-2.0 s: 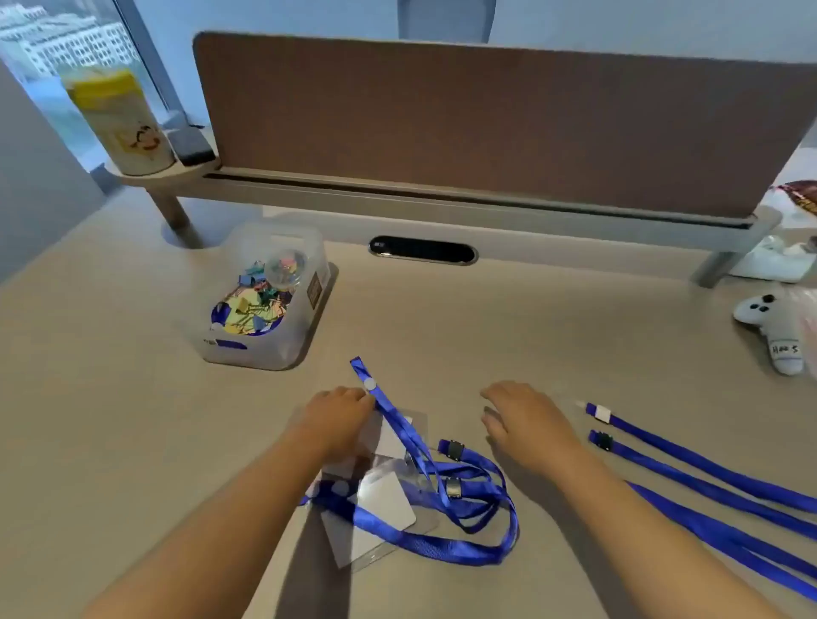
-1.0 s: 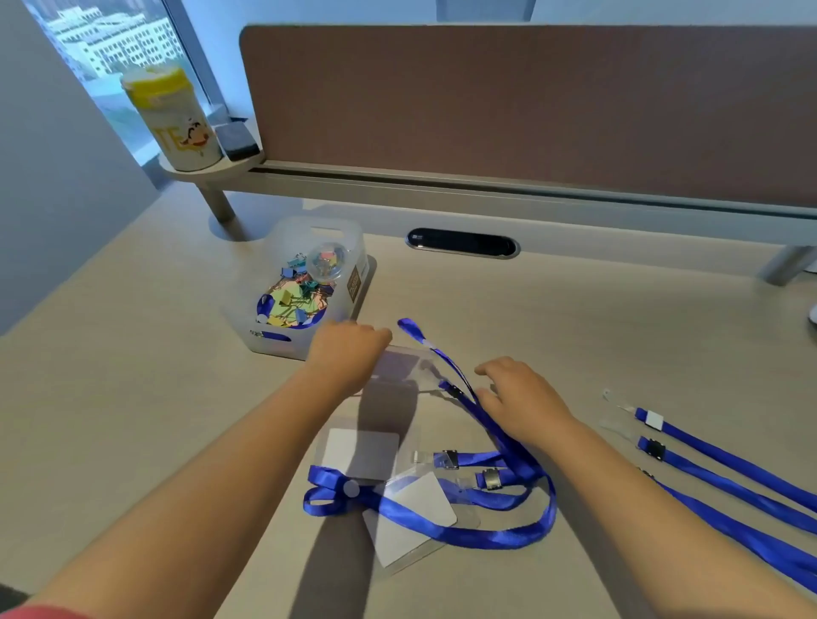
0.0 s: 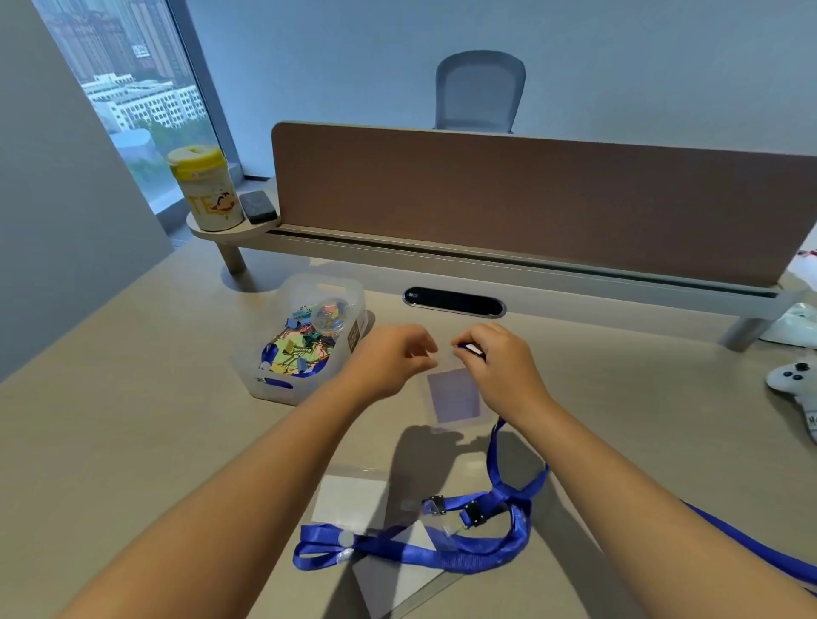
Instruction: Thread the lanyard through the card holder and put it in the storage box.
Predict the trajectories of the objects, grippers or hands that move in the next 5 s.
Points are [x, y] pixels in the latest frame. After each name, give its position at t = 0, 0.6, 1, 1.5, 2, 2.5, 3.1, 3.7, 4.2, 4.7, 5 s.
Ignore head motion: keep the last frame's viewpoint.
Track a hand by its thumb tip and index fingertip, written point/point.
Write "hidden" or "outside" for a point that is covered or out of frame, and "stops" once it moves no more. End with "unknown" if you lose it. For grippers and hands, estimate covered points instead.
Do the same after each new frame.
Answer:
clear card holder with white card: [453, 394] [435, 357] [445, 359] [446, 388] [438, 383] [444, 369] [402, 274] [338, 261] [339, 313] [398, 393] [389, 392]
blue lanyard: [495, 462] [488, 452] [495, 450] [490, 447] [492, 444] [489, 441] [475, 411] [426, 396] [419, 388] [480, 391] [480, 387]
left hand: [432, 354]/[431, 345] [419, 357]/[424, 345] [432, 367]/[421, 348] [451, 321]/[445, 318] [444, 314]/[446, 325] [432, 304]/[449, 314] [384, 272]/[382, 279] [317, 256]/[322, 260] [322, 306]/[327, 311] [387, 386]/[386, 387] [376, 384]/[376, 384]
right hand: [456, 341]/[452, 339] [452, 343]/[445, 350] [451, 332]/[443, 343] [453, 332]/[439, 343] [451, 317]/[446, 330] [448, 312]/[442, 328] [422, 271]/[416, 285] [365, 261]/[371, 269] [406, 251]/[411, 207] [436, 446]/[461, 419] [462, 432]/[459, 423]

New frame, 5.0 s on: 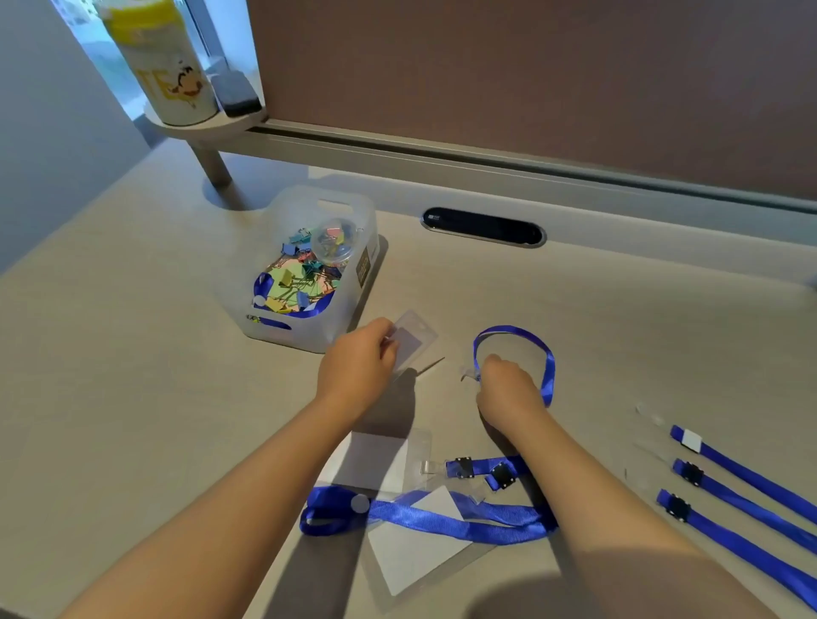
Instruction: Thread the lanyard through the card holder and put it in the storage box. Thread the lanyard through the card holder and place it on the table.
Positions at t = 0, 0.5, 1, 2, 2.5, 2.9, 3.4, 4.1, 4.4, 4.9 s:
clear card holder with white card: [408, 340] [290, 263] [177, 232] [462, 317] [598, 357] [600, 310] [596, 259] [562, 210] [497, 184] [512, 226]
blue lanyard: [517, 333] [384, 250] [297, 275] [288, 283] stops
blue lanyard with white buckle: [753, 480] [753, 480] [753, 480] [753, 480] outside outside [739, 402] [648, 382] [643, 381] [632, 380]
left hand: [393, 330]/[392, 329] [266, 238]/[273, 246] [141, 223]/[158, 228] [568, 326]/[589, 310] [577, 339]/[574, 343] [589, 286]/[585, 295] [592, 212]/[597, 188] [536, 207]/[565, 151] [500, 266]/[549, 221] [555, 234]/[557, 218]
right hand: [492, 384]/[488, 373] [399, 232]/[386, 223] [298, 246]/[294, 240] [693, 410]/[680, 389] [673, 419]/[675, 418] [744, 294]/[717, 298] [658, 200]/[648, 231] [588, 207]/[574, 223] [593, 181]/[580, 230] [557, 218]/[548, 240]

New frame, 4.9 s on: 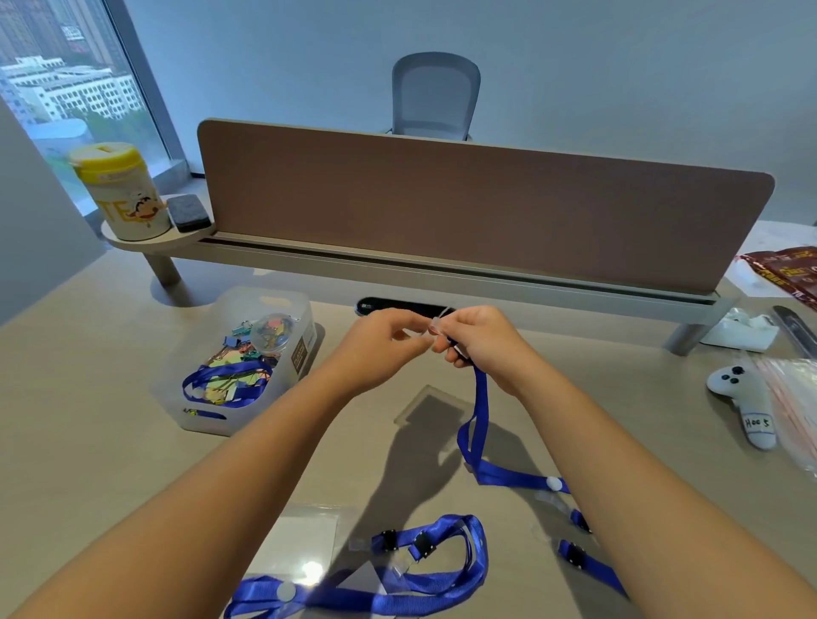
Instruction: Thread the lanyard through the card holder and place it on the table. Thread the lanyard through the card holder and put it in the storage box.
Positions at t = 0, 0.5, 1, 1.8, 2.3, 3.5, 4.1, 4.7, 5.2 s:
clear card holder with white card: [403, 324] [417, 355] [419, 341] [359, 281] [389, 285] [358, 359] [359, 370] stops
blue lanyard with white buckle: [475, 440] [473, 436] [471, 437] [449, 434] [450, 424] [524, 376] [528, 386] stops
clear card holder with white card: [296, 544] [296, 544] [296, 544] [296, 544] [296, 544] [296, 544] [296, 544] [303, 561] [288, 561]
blue lanyard with black buckle: [444, 528] [444, 528] [444, 528] [444, 528] [444, 528] [444, 528] [444, 528] [444, 528] [409, 517]
left hand: [433, 329]/[438, 315] [423, 314]/[421, 324] [420, 304]/[411, 314] [384, 302]/[380, 302] [415, 293]/[421, 298] [380, 373]/[374, 372] [367, 401]/[355, 399] [333, 528]/[326, 496] [331, 500]/[324, 469]
right hand: [433, 317]/[425, 335] [427, 320]/[418, 335] [421, 311]/[411, 323] [445, 323]/[442, 323] [441, 345]/[440, 310] [474, 380]/[472, 377] [465, 415]/[469, 420] [432, 482]/[437, 459] [395, 508]/[397, 468]

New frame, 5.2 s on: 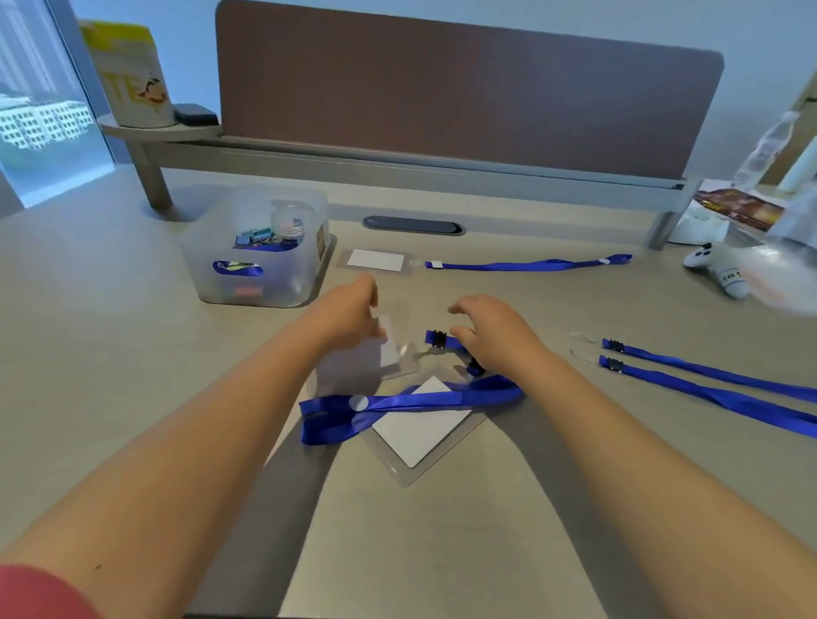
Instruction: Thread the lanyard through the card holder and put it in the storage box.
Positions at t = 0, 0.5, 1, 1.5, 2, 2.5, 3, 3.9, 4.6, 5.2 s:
clear card holder with white card: [361, 355] [368, 291] [416, 270] [410, 289] [383, 270] [396, 270] [396, 275] [384, 289] [401, 197] [392, 187]
blue lanyard with black buckle: [460, 347] [485, 357] [491, 334] [495, 324] [491, 337] [489, 334] [494, 336] [479, 374] [467, 278] [467, 271]
left hand: [385, 327]/[374, 305] [377, 264]/[371, 255] [412, 253]/[396, 234] [404, 232]/[406, 222] [379, 240]/[388, 236] [407, 256]/[391, 245] [414, 242]/[394, 237] [380, 225]/[389, 243] [383, 191]/[373, 191] [372, 184]/[365, 184]
right hand: [453, 321]/[446, 297] [419, 282]/[413, 283] [417, 246]/[405, 253] [421, 239]/[416, 246] [401, 240]/[400, 232] [415, 244]/[409, 259] [415, 239]/[403, 246] [403, 231]/[393, 242] [425, 181]/[417, 200] [421, 181]/[421, 192]

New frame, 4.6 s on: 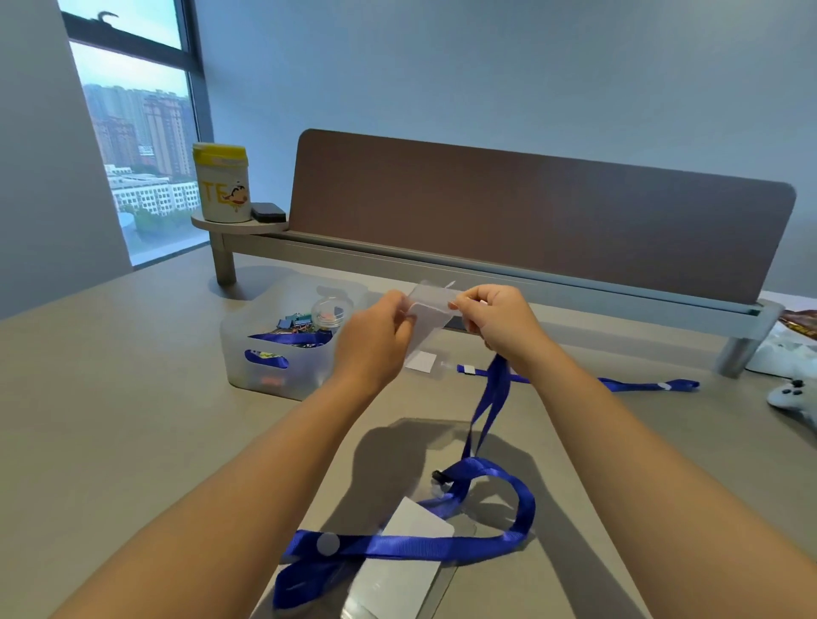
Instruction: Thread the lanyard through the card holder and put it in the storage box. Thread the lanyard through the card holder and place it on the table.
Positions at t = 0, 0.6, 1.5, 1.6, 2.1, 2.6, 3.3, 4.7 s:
clear card holder with white card: [426, 314] [422, 301] [379, 388] [387, 398] [400, 377] [402, 371] [287, 344] [469, 376]
blue lanyard with black buckle: [492, 402] [495, 391] [512, 407] [522, 432] [525, 457] [509, 395] [411, 314] [325, 312]
left hand: [412, 304]/[403, 301] [403, 294]/[398, 292] [376, 356]/[376, 353] [383, 369]/[382, 363] [399, 353]/[397, 347] [402, 344]/[398, 338] [271, 303]/[276, 302] [454, 366]/[458, 357]
right hand: [456, 296]/[446, 314] [453, 293]/[454, 302] [478, 314]/[462, 301] [475, 368]/[472, 351] [486, 440]/[474, 430] [485, 351]/[487, 360] [418, 266]/[403, 270] [564, 423]/[561, 411]

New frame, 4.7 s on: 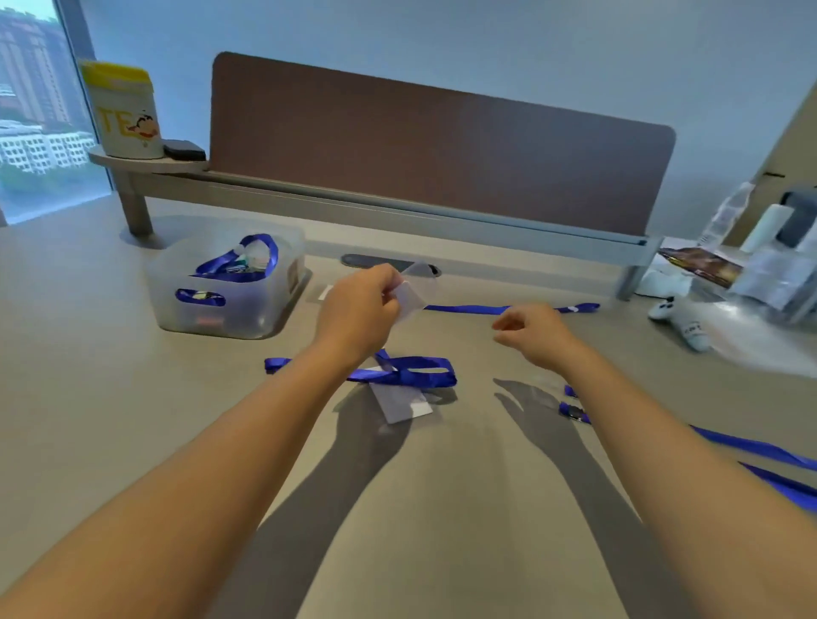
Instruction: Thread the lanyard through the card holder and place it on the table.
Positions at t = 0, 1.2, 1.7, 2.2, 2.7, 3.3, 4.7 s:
clear card holder with white card: [408, 294] [488, 346] [481, 296] [467, 294] [462, 306] [441, 327] [381, 229]
blue lanyard with black buckle: [772, 485] [631, 452] [594, 457] [578, 453] [568, 445] [564, 431] [507, 396]
left hand: [394, 283]/[398, 278] [484, 301]/[488, 298] [462, 293]/[468, 272] [448, 294]/[465, 265] [450, 307]/[465, 281] [455, 287]/[445, 285] [423, 248]/[423, 250]
right hand: [492, 332]/[490, 325] [524, 313]/[510, 324] [494, 308]/[492, 322] [486, 292]/[470, 304] [472, 299]/[462, 312] [455, 296]/[440, 306] [432, 346]/[404, 338]

